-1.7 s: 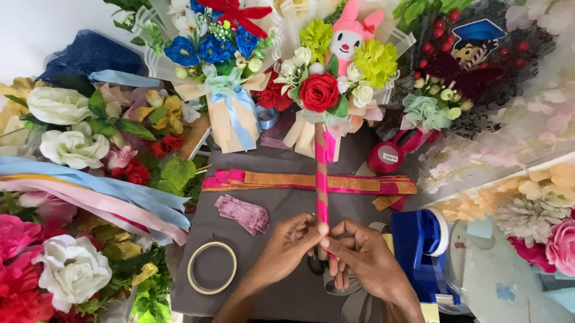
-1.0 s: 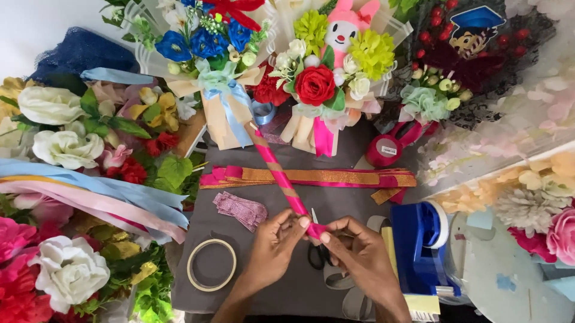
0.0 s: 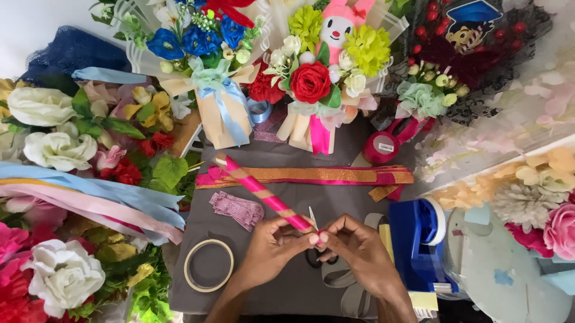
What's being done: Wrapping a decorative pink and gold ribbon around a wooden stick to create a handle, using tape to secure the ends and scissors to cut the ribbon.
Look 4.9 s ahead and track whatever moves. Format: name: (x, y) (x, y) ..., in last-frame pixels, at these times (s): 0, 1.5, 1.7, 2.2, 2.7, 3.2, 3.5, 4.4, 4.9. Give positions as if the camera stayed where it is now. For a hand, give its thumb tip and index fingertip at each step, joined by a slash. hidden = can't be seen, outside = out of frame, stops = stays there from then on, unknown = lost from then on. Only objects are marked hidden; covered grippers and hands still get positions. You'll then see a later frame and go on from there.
wooden stick wrapped in pink ribbon: (270, 199) (266, 232) (267, 234) (270, 233) (264, 233) (257, 231) stops
left hand: (316, 240)/(315, 230) (335, 258)/(332, 252) (337, 260)/(333, 254) (337, 259)/(332, 251) (331, 260)/(328, 256) (326, 261)/(322, 254) (326, 261)/(321, 254) (325, 264)/(316, 257) (320, 264)/(316, 256)
right hand: (321, 236)/(324, 242) (440, 321)/outside (435, 315)/(428, 321) (442, 316)/(436, 317) (352, 271)/(354, 276) (331, 263)/(333, 266) (330, 265)/(335, 270) (323, 263)/(326, 260) (325, 260)/(325, 267)

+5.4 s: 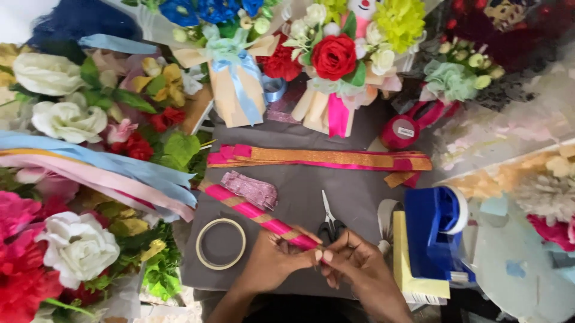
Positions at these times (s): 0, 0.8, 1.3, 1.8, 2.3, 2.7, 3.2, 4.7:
wooden stick wrapped in pink ribbon: (263, 218) (243, 257) (260, 256) (269, 255) (276, 259) (276, 259) (271, 255) (320, 233)
gold glitter ribbon strip: (322, 158) (322, 158) (322, 158) (328, 156) (326, 157) (331, 159) hidden (325, 273)
left hand: (323, 254)/(320, 245) (242, 225)/(250, 253) (276, 241)/(268, 267) (287, 240)/(275, 265) (294, 245)/(281, 267) (296, 245)/(281, 269) (267, 220)/(289, 250) (329, 221)/(341, 202)
right hand: (321, 254)/(330, 259) (272, 165)/(275, 156) (262, 157)/(261, 149) (266, 153)/(263, 150) (265, 160)/(248, 149) (262, 155)/(264, 149) (449, 142)/(471, 132) (336, 224)/(336, 224)

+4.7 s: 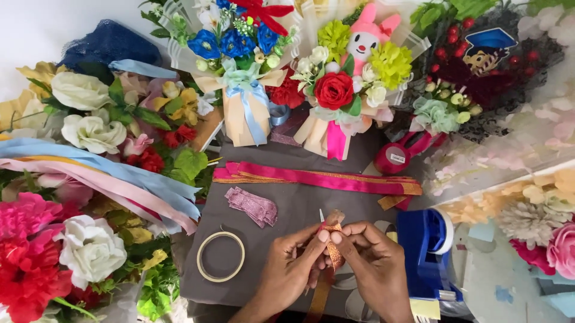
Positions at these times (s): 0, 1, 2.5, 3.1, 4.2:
wooden stick wrapped in pink ribbon: (319, 247) (323, 250) (319, 247) (326, 253) (316, 259)
gold glitter ribbon strip: (323, 285) (324, 284) (335, 284) (335, 284) (321, 296)
left hand: (328, 235)/(339, 220) (332, 237)/(341, 228) (341, 242)/(345, 228) (350, 247)/(353, 234) (349, 252)/(357, 258)
right hand: (334, 238)/(334, 239) (339, 235)/(339, 239) outside outside (356, 254)/(351, 250)

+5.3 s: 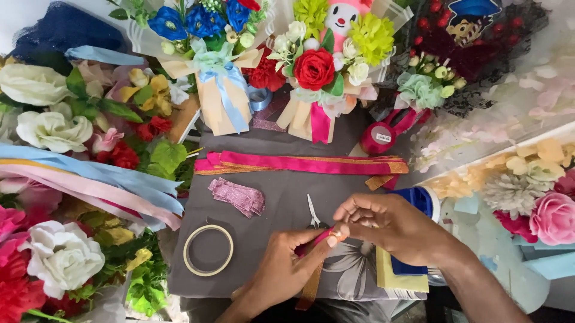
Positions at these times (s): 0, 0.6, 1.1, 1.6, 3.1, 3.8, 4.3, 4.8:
wooden stick wrapped in pink ribbon: (301, 251) (290, 256) (291, 255) (306, 252) (310, 244) (300, 241) (307, 244) (310, 238)
gold glitter ribbon strip: (312, 283) (315, 266) (327, 252) (336, 249) (335, 246) stops
left hand: (336, 241)/(343, 240) (308, 212)/(306, 220) (306, 202)/(318, 220) (307, 208)/(328, 246) (313, 206)/(314, 251) (300, 200)/(299, 243) (308, 203)/(310, 249) (312, 205)/(306, 246)
right hand: (342, 227)/(332, 222) (313, 223)/(316, 232) (313, 225)/(317, 227) (323, 217)/(326, 226) (319, 216)/(320, 224) (313, 216)/(321, 229) (319, 217)/(314, 222) (321, 219)/(317, 224)

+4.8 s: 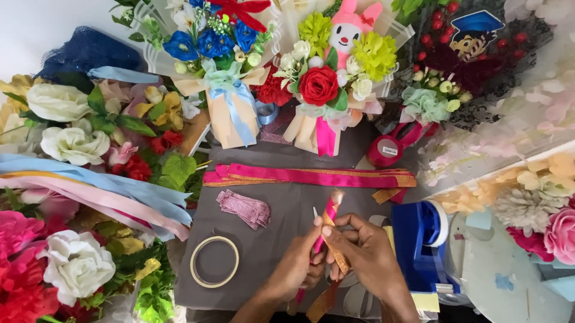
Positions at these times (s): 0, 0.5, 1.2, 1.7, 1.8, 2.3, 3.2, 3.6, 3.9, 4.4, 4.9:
wooden stick wrapped in pink ribbon: (315, 251) (309, 251) (317, 248) (309, 242) (309, 242) (320, 242) (313, 240) (318, 238) (322, 234) (313, 230) (315, 234)
gold glitter ribbon strip: (340, 258) (338, 260) (338, 256) (333, 251) (333, 251) (339, 253) (334, 251) (337, 253) (338, 252) (329, 242) (327, 243)
left hand: (317, 218)/(312, 259) (307, 215)/(305, 259) (318, 217)/(318, 261) (307, 210)/(306, 252) (306, 212)/(305, 255) (318, 214)/(320, 259) (310, 210)/(310, 252) (313, 211)/(315, 256) (320, 213)/(317, 256) (307, 207)/(307, 247) (309, 212)/(306, 256)

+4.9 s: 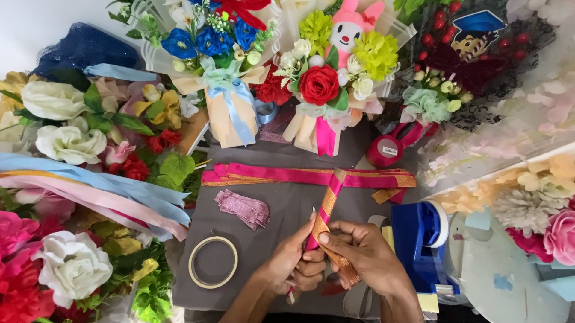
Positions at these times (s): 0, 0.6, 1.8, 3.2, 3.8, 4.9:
wooden stick wrapped in pink ribbon: (315, 235) (324, 231) (325, 226) (326, 220) (325, 220) (327, 216)
gold glitter ribbon strip: (327, 244) (334, 246) (333, 245) (329, 231) stops
left hand: (309, 213)/(305, 257) (318, 213)/(316, 257) stops
right hand: (321, 237)/(314, 240) (324, 230)/(325, 237) stops

